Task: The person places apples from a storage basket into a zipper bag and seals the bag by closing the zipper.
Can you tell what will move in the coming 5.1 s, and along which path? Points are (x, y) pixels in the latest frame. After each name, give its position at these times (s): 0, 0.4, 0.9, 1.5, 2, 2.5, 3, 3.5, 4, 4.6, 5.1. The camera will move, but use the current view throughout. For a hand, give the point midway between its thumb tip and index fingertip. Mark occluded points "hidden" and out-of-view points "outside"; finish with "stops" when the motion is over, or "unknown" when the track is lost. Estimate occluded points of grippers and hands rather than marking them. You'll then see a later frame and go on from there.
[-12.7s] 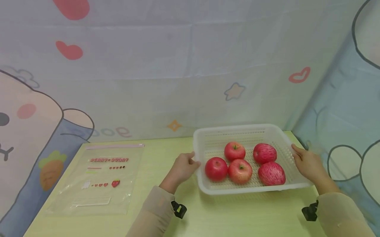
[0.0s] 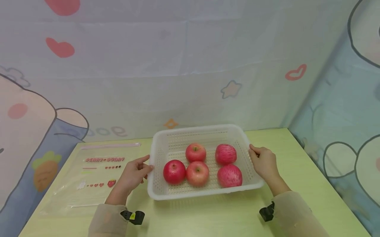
clear zipper bag with strawberry print: (93, 178) (93, 178) (93, 178) (93, 178) (95, 179) (96, 180) (96, 181) (96, 181) (97, 181) (98, 183) (100, 183)
left hand: (153, 158) (154, 158) (149, 160) (133, 167) (132, 173) (133, 175) (133, 174) (133, 178) (133, 174) stops

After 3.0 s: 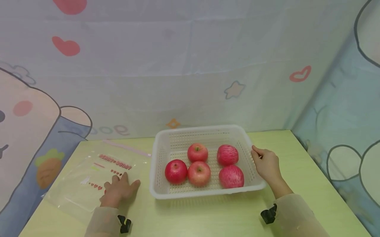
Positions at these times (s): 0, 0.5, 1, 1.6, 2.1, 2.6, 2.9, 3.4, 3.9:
clear zipper bag with strawberry print: (98, 179) (98, 179) (99, 179) (100, 181) (102, 181) (104, 179) (106, 177) stops
left hand: (135, 173) (134, 177) (134, 173) (137, 172) (137, 173) (143, 173) (144, 173) (144, 176) (141, 174)

